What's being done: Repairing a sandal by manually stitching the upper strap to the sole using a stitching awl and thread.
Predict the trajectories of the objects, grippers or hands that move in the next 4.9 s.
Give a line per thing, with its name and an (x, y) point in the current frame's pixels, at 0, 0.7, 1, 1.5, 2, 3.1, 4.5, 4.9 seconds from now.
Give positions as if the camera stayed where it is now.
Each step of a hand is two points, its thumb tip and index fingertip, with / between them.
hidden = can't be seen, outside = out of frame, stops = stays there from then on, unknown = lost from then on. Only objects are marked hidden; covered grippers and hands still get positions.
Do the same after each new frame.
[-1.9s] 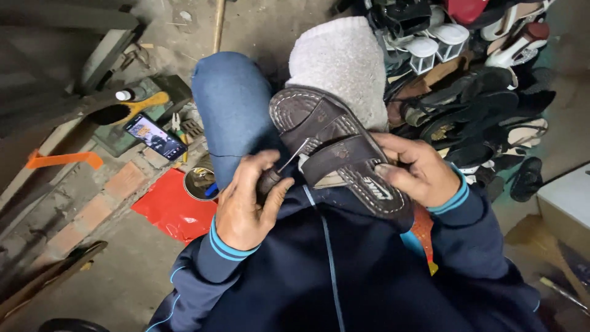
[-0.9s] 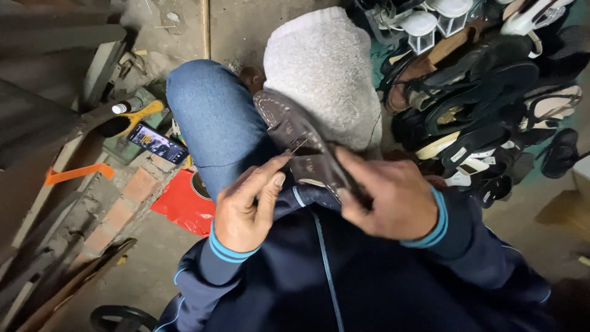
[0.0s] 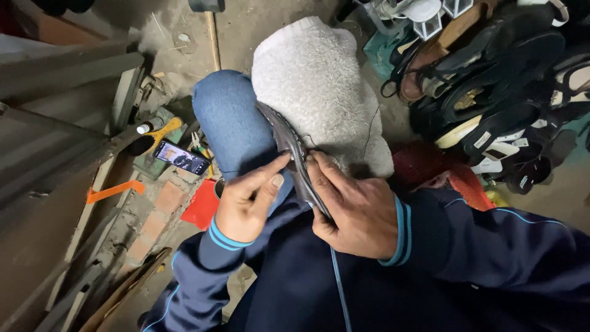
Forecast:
dark brown sandal: (297, 164) (297, 172) (302, 175) (305, 177) (301, 178) (298, 181) (307, 178) (306, 182)
dark stitching thread: (372, 127) (372, 127) (330, 141) (314, 145) (300, 149) (298, 152) (333, 161) (326, 162)
left hand: (279, 180)/(286, 158) (277, 188)/(273, 164) (261, 185)/(260, 168) (267, 186)/(264, 167) (275, 183)/(274, 167) (273, 171)/(279, 184) (244, 184)/(260, 177) (265, 188)/(271, 167)
right hand: (320, 209)/(307, 160) (304, 214)/(307, 159) (336, 138)/(343, 104) (321, 151)/(320, 138) (302, 145)/(297, 146) (297, 144)/(293, 156) (368, 169)/(354, 165) (353, 174)/(344, 166)

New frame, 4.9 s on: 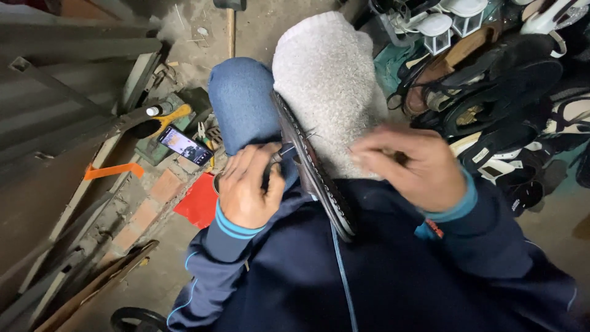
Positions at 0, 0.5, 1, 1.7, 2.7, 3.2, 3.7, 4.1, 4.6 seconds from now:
dark brown sandal: (312, 166) (312, 166) (308, 164) (309, 165) (308, 165) (305, 169) (300, 171) (309, 167) (302, 173)
stitching awl: (273, 160) (283, 150) (280, 147) (280, 147) (278, 148) (273, 159) (247, 176) (225, 202) (236, 190)
dark stitching thread: (334, 148) (316, 134) (317, 131) (312, 130) (307, 128) (303, 139) (266, 158) (265, 163) (260, 171)
left hand: (272, 168)/(280, 148) (294, 148)/(285, 153) (293, 144)/(280, 155) (293, 145)/(279, 156) (291, 145)/(278, 158) (287, 158)/(273, 164) (271, 174)/(241, 190) (241, 190)/(230, 213) (245, 178)/(256, 200)
right hand: (360, 157)/(352, 149) (323, 137)/(311, 126) (333, 137)/(312, 109) (333, 140)/(310, 112) (320, 126)/(312, 125) (316, 137)/(305, 135) (299, 151)/(282, 145) (331, 153)/(315, 156) (273, 168)/(257, 151)

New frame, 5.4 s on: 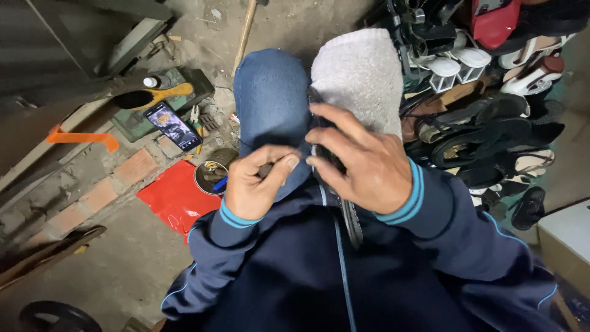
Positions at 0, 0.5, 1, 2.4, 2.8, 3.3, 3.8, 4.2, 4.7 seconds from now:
dark brown sandal: (334, 170) (337, 160) (336, 165) (360, 153) (361, 145) (361, 146) (361, 145) (361, 149) (358, 151)
stitching awl: (267, 170) (283, 223) (259, 178) (310, 150) (271, 185) (212, 179) (328, 178) stops
dark stitching thread: (301, 155) (302, 184) (354, 153) (318, 142) (308, 164) (270, 145) (344, 176) (386, 127) (343, 179)
left hand: (293, 160)/(296, 158) (304, 199)/(292, 228) (288, 166)/(275, 178) (322, 135)/(324, 135) (301, 186)/(296, 191) (234, 159)/(224, 144) (349, 160)/(356, 149) (350, 163)/(356, 148) (342, 168)/(349, 148)
right hand: (309, 156)/(311, 139) (353, 165)/(362, 119) (384, 166)/(366, 160) (409, 190)/(393, 153) (425, 170)/(405, 134) (415, 171)/(388, 153) (409, 173)/(388, 156) (479, 133)/(459, 128) (409, 233)/(403, 152)

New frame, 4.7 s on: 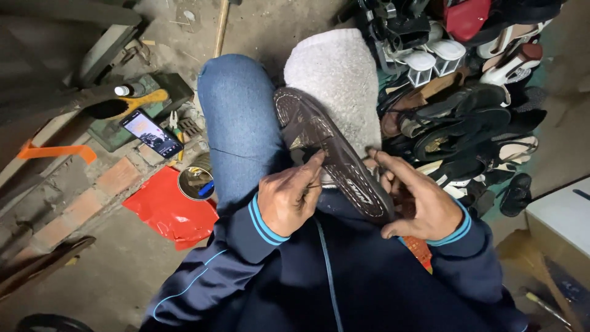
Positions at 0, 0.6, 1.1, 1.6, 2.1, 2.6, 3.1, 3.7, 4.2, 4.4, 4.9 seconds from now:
dark brown sandal: (332, 155) (340, 150) (366, 146) (367, 144) (367, 144) (366, 145) (331, 169) (317, 177) stops
stitching awl: (302, 188) (311, 181) (266, 173) (310, 166) (316, 159) (316, 161) (274, 172) (274, 165) (269, 167) stops
dark stitching thread: (318, 184) (330, 177) (281, 163) (231, 149) (231, 149) (231, 149) hidden hidden hidden hidden hidden
left hand: (316, 173)/(320, 154) (321, 163)/(329, 147) (282, 168)/(280, 133) (324, 163)/(336, 138) (328, 156)/(343, 135) (328, 156)/(344, 137) (290, 164)/(306, 136) (283, 158)/(299, 139) (282, 152)/(299, 138) (289, 154)/(301, 136) (282, 153)/(298, 136)
right hand: (385, 236)/(378, 153) (409, 223)/(380, 181) (401, 160)/(408, 142) (406, 149)/(423, 121) (396, 145)/(408, 125) (395, 147)/(403, 132) (330, 194)/(350, 162) (332, 191)/(338, 153) (345, 186)/(334, 155) stops

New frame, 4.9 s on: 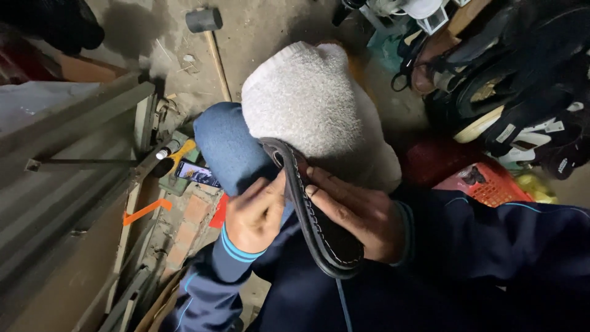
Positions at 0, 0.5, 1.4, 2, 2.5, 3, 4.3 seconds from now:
dark brown sandal: (312, 208) (311, 210) (312, 210) (305, 216) (297, 220) (305, 217) (306, 224)
stitching awl: (265, 210) (266, 200) (268, 207) (264, 208) (255, 220) (258, 210) (271, 211)
dark stitching thread: hidden hidden hidden hidden (311, 187) (320, 208) (307, 171)
left hand: (277, 191)/(286, 169) (277, 195)/(287, 170) (281, 191)/(290, 170) (281, 203)/(281, 186) (271, 212)/(271, 190) (264, 215)/(266, 195) (267, 210)/(284, 197)
right hand: (333, 217)/(310, 192) (331, 226)/(310, 196) (330, 225)/(311, 195) (347, 240)/(334, 185) (308, 186)/(302, 157) (334, 225)/(326, 221) (324, 187)/(309, 183)

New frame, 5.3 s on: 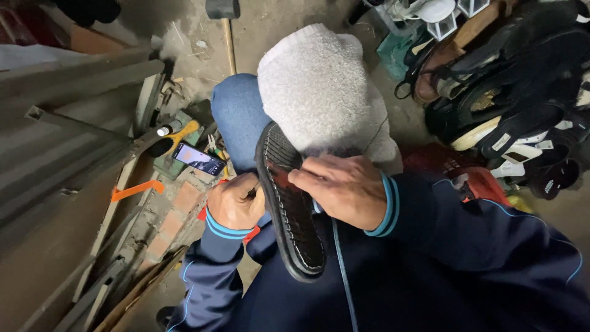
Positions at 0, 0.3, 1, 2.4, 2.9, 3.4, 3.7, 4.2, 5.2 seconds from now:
dark brown sandal: (289, 201) (300, 202) (276, 206) (307, 205) (325, 190) (323, 188) (331, 183) (336, 177) (348, 178)
stitching awl: (251, 192) (267, 185) (230, 202) (247, 202) (271, 201) (256, 208) (260, 207) (288, 191) (186, 230)
dark stitching thread: (291, 173) (298, 165) (253, 186) (269, 182) (294, 184) (280, 181) (288, 179) (360, 168) (268, 174)
left hand: (267, 177)/(248, 203) (285, 183)/(284, 177) (251, 199)/(235, 205) (278, 192)/(245, 160) (295, 190)/(288, 203) (282, 189)/(274, 199) (276, 188)/(277, 190) (295, 168)/(300, 159) (197, 210)/(191, 200)
right hand: (305, 177)/(288, 176) (318, 178)/(300, 180) (298, 185)/(280, 169) (275, 172)/(278, 176) (329, 194)/(301, 170) (329, 192)/(321, 143) (352, 170)/(374, 191) (390, 165)/(409, 182) (452, 106)/(452, 107)

